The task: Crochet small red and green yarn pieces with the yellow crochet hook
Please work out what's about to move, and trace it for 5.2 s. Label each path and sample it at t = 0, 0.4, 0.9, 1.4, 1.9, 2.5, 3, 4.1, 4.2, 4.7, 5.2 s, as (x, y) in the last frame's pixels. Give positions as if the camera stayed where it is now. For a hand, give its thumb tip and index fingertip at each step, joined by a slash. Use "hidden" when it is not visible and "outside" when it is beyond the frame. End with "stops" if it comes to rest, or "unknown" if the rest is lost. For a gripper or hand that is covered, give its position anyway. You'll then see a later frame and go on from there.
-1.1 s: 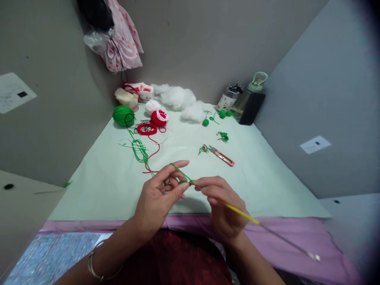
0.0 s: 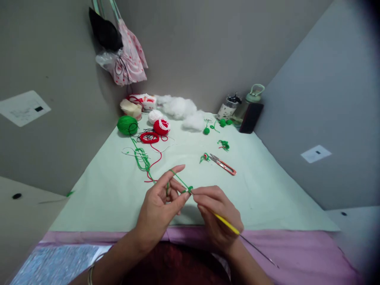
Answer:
yellow crochet hook: (227, 224) (233, 231) (230, 200) (232, 194) (225, 186) (226, 193) (233, 187) (218, 238) (236, 214) (237, 203) (228, 198)
small red, white and green crochet piece: (189, 191) (187, 199) (192, 198) (191, 194) (185, 199) (193, 196) (192, 199) (194, 196) (188, 195) (187, 194) (191, 195)
left hand: (193, 193)/(184, 168) (193, 191)/(191, 172) (196, 195)/(193, 175) (192, 190)/(191, 173) (190, 193)/(195, 179) (193, 191)/(193, 176) (191, 191)/(192, 177) (195, 192)/(196, 178) (192, 190)/(192, 177) (189, 190)/(187, 173) (196, 195)/(193, 174)
right hand: (196, 205)/(188, 198) (204, 209)/(195, 201) (205, 194)/(198, 193) (210, 190)/(203, 191) (215, 185)/(209, 187) (206, 188)/(199, 189) (216, 186)/(207, 190) (197, 208)/(191, 202) (208, 200)/(200, 195) (212, 195)/(204, 195) (205, 193)/(197, 193)

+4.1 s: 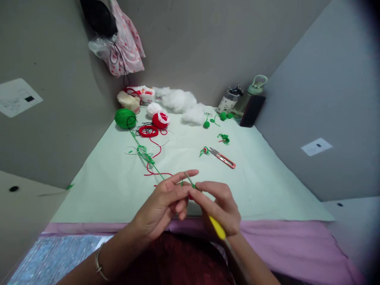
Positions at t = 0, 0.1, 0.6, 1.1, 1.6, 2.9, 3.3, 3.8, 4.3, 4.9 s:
yellow crochet hook: (217, 227) (236, 204) (237, 194) (228, 189) (218, 177) (219, 197) (216, 203) (225, 182) (227, 179) (226, 202)
green yarn strand: (146, 156) (145, 157) (145, 157) (144, 157) (146, 161) stops
left hand: (195, 183)/(196, 171) (192, 181)/(192, 169) (188, 181)/(187, 165) (195, 186)/(193, 166) (197, 193)/(197, 171) (194, 178)/(192, 164) (194, 176)/(189, 159) (194, 179)/(190, 163) (196, 182)/(193, 166) (193, 179)/(193, 166)
right hand: (196, 199)/(191, 193) (208, 191)/(199, 187) (212, 186)/(204, 186) (205, 184)/(197, 184) (209, 178)/(201, 178) (196, 185)/(189, 178) (200, 184)/(194, 179) (202, 177)/(194, 175) (209, 176)/(201, 177) (203, 186)/(195, 180)

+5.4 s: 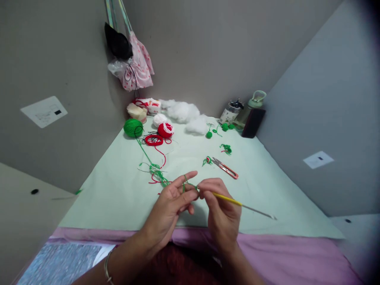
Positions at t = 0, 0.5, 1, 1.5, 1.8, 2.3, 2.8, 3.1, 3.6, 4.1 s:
yellow crochet hook: (227, 199) (235, 189) (242, 178) (237, 188) (234, 198) (233, 200) (222, 222) (243, 195) (242, 202) (233, 191)
small red, white and green crochet piece: (197, 192) (270, 186) (220, 189) (211, 190) (204, 194) (201, 202) (198, 201) (196, 200) stops
green yarn strand: (157, 173) (161, 148) (129, 152) (142, 161) stops
left hand: (204, 191)/(199, 173) (146, 123)/(148, 130) (173, 160)/(181, 150) (199, 181)/(205, 182) (208, 190)/(204, 172) (205, 191)/(203, 173) (207, 192)/(199, 169) (202, 189)/(199, 172) (200, 185)/(199, 172) (202, 184)/(194, 164)
right hand: (204, 191)/(196, 189) (279, 178)/(276, 181) (226, 175)/(219, 176) (218, 182)/(210, 180) (210, 188)/(205, 184) (211, 191)/(206, 189) (206, 195)/(201, 190) (221, 190)/(213, 189) (215, 192)/(209, 188) (212, 184)/(205, 182)

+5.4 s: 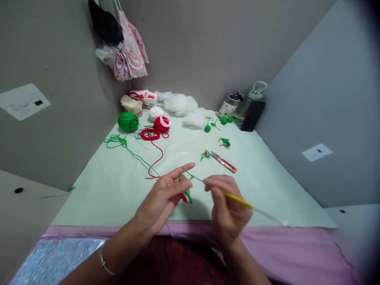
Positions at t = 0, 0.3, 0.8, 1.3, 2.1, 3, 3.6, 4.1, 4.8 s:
yellow crochet hook: (237, 199) (228, 184) (234, 199) (225, 189) (241, 176) (233, 205) (232, 194) (233, 194) (233, 198)
small red, white and green crochet piece: (186, 196) (192, 201) (179, 199) (185, 201) (189, 186) (195, 185) (196, 182) (195, 183) (194, 185)
left hand: (197, 181)/(195, 165) (201, 186)/(198, 165) (195, 180)/(195, 167) (199, 182)/(198, 168) (189, 178)/(185, 161) (194, 179)/(188, 163) (193, 180)/(191, 167) (193, 185)/(193, 173) (196, 188)/(194, 170)
right hand: (212, 185)/(204, 182) (208, 178)/(201, 177) (208, 185)/(200, 180) (204, 182)/(197, 179) (226, 171)/(218, 173) (207, 193)/(200, 189) (212, 186)/(207, 186) (211, 187)/(206, 186) (210, 189)/(203, 190)

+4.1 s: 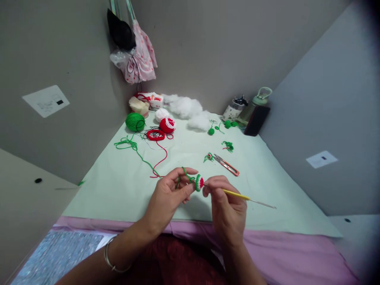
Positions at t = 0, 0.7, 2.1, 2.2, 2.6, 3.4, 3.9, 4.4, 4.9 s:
yellow crochet hook: (235, 195) (236, 198) (241, 198) (241, 198) (241, 198) (239, 194) (232, 193) (227, 195) (237, 226)
small red, white and green crochet piece: (199, 183) (198, 185) (203, 188) (203, 188) (202, 188) (202, 189) (203, 193) (196, 189) (204, 188)
green yarn strand: (142, 158) (142, 159) (144, 160) (144, 160) (143, 160) (144, 160) (144, 160) (151, 156) (152, 158)
left hand: (197, 184)/(197, 174) (200, 187)/(198, 171) (202, 188)/(199, 182) (202, 188)/(199, 183) (201, 191)/(199, 184) (203, 194)/(199, 186) (212, 200)/(197, 163) (201, 189)/(190, 160) (213, 193)/(194, 160)
right hand: (214, 187)/(210, 185) (214, 189)/(207, 189) (219, 190)/(214, 190) (219, 190)/(215, 190) (219, 191)/(212, 190) (219, 188)/(214, 190) (214, 188)/(208, 190) (207, 190)/(200, 188) (210, 198)/(210, 189)

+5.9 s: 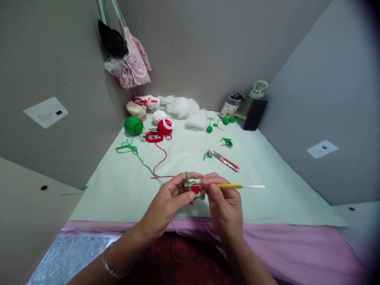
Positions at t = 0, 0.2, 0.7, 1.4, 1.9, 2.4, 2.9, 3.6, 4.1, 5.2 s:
yellow crochet hook: (230, 186) (227, 189) (231, 210) (236, 185) (219, 213) (155, 201) (146, 212) (140, 193) (145, 196) (216, 178)
small red, white and green crochet piece: (195, 189) (190, 186) (192, 190) (196, 194) (190, 187) (155, 176) (149, 185) (140, 169) (146, 172) (187, 176)
red thread snips: (226, 162) (226, 162) (226, 162) (226, 162) (226, 162) (221, 157) (212, 159) (165, 170) (166, 175) hidden
green yarn strand: (142, 162) (143, 163) (142, 162) (143, 167) (143, 164) (133, 151) (135, 149) (135, 149) (135, 150) (135, 158)
left hand: (197, 190)/(200, 176) (194, 186)/(195, 177) (200, 189)/(199, 171) (204, 192)/(190, 194) (194, 183)/(196, 172) (156, 168)/(166, 146) (150, 177)/(166, 145) (141, 155)/(146, 136) (151, 161)/(148, 137) (190, 172)/(184, 159)
right hand: (211, 181)/(204, 185) (206, 184)/(198, 185) (204, 188)/(199, 186) (210, 177)/(205, 175) (196, 194)/(189, 191) (223, 159)/(224, 159) (211, 161)/(203, 163) (159, 178)/(164, 171) (156, 185)/(161, 179) (193, 173)/(191, 167)

